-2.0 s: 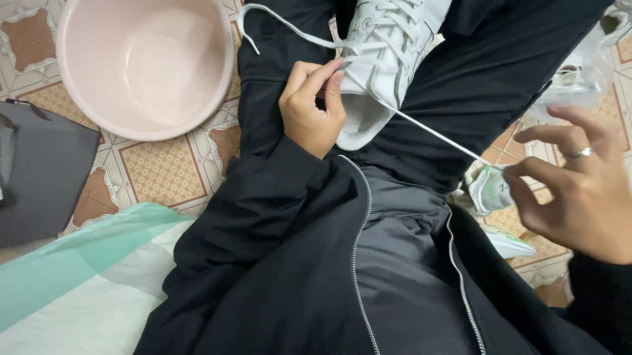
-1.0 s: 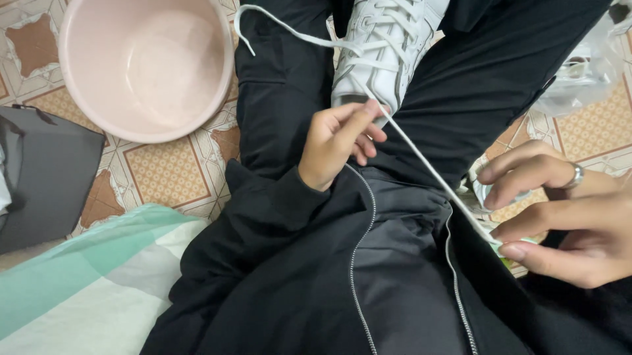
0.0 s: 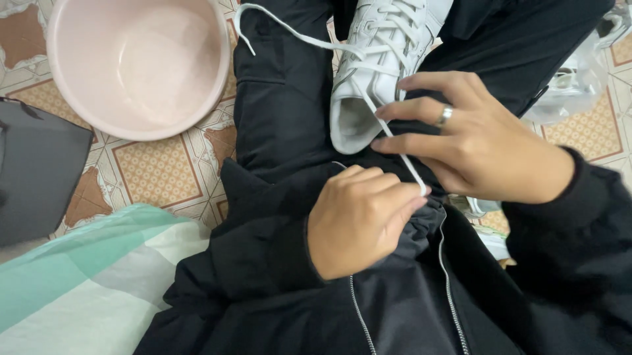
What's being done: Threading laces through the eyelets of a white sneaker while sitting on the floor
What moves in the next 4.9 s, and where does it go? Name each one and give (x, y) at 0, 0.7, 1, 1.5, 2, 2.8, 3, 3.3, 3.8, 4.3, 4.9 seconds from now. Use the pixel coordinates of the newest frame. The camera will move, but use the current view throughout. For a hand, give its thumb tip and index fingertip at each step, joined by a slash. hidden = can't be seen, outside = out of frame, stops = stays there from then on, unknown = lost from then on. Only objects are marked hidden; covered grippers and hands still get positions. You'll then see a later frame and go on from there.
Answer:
white shoelace: (375, 110) (350, 82) (347, 84) (350, 77) (350, 75) (352, 66) (351, 67) (348, 64) (343, 64) stops
left hand: (420, 201)/(415, 198) (353, 124)/(362, 113) (343, 111)/(348, 95) (348, 95)/(340, 76) (340, 85)/(341, 75) (340, 82)/(340, 73) (341, 82)/(341, 73) (339, 79)/(339, 71) (337, 76)/(336, 72) stops
right hand: (433, 154)/(383, 141) (395, 142)/(390, 136) (373, 129)/(387, 126) (386, 79)/(382, 77) (376, 86)/(369, 73) (375, 78)/(387, 78) (379, 72)/(385, 75) (362, 76)/(368, 77) (358, 72)/(370, 81) (353, 75)/(368, 82) (356, 75)/(354, 79)

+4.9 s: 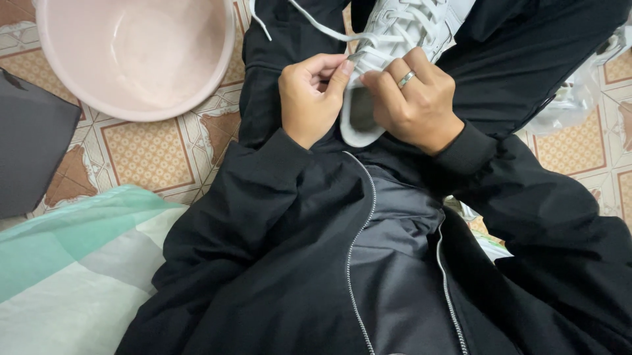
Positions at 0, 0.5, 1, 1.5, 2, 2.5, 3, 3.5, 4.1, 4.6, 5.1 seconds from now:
white sneaker: (397, 53) (397, 53) (397, 55) (393, 54) (400, 52) (406, 57) (405, 56) (405, 54) (421, 48) (417, 50) (451, 36)
white shoelace: (359, 53) (359, 54) (357, 60) (349, 61) (329, 46) (321, 51) (304, 45) (285, 38) (370, 42) (373, 44) (447, 48)
left hand: (349, 66)/(347, 61) (349, 69)/(348, 62) (344, 67)/(350, 57) (334, 51)/(337, 51) outside outside outside outside (378, 43)/(366, 41) (378, 36)/(356, 58) (482, 76)/(459, 89)
right hand: (373, 68)/(371, 72) (370, 69)/(370, 75) (364, 61)/(364, 68) (360, 73)/(371, 76) (368, 86)/(372, 78) (364, 87)/(367, 83) (367, 90)/(355, 77) (379, 93)/(409, 62) (406, 111)/(442, 92) (405, 112)/(426, 100) (382, 109)/(405, 60)

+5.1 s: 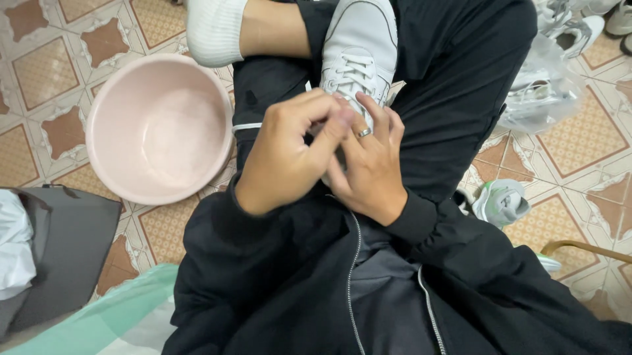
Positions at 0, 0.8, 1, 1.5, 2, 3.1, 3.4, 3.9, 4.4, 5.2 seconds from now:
white shoelace: (341, 99) (400, 119) (406, 114) (347, 118) (347, 127) (324, 104) (336, 109) (339, 108) (344, 110) (350, 105)
left hand: (349, 119)/(347, 128) (361, 113)/(362, 116) (362, 129)/(348, 132) (365, 151)/(355, 161) (369, 154)/(366, 162) (275, 109)/(263, 110) (301, 120)/(297, 114) (355, 130)/(356, 127) (361, 126)/(361, 123) (360, 125)/(362, 119)
right hand: (323, 150)/(325, 111) (482, 214)/(525, 123) (504, 123)/(543, 81) (404, 142)/(403, 126) (369, 158)/(368, 150) (385, 112)/(386, 103) (376, 113)/(377, 106) (375, 114)/(380, 112) (378, 116)/(386, 119) (369, 124)/(378, 119)

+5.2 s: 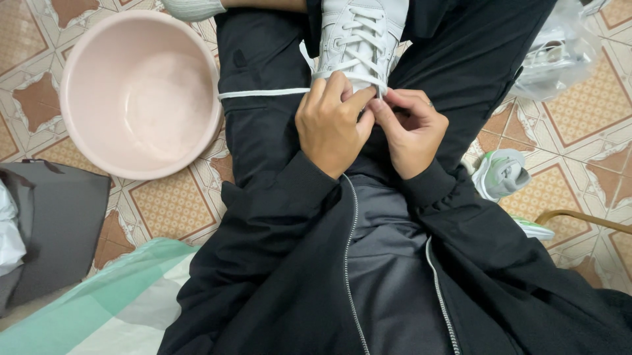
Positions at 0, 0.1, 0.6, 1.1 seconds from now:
left hand: (367, 100)/(369, 93) (367, 101)/(369, 94) (365, 102)/(363, 103) (334, 125)/(333, 130)

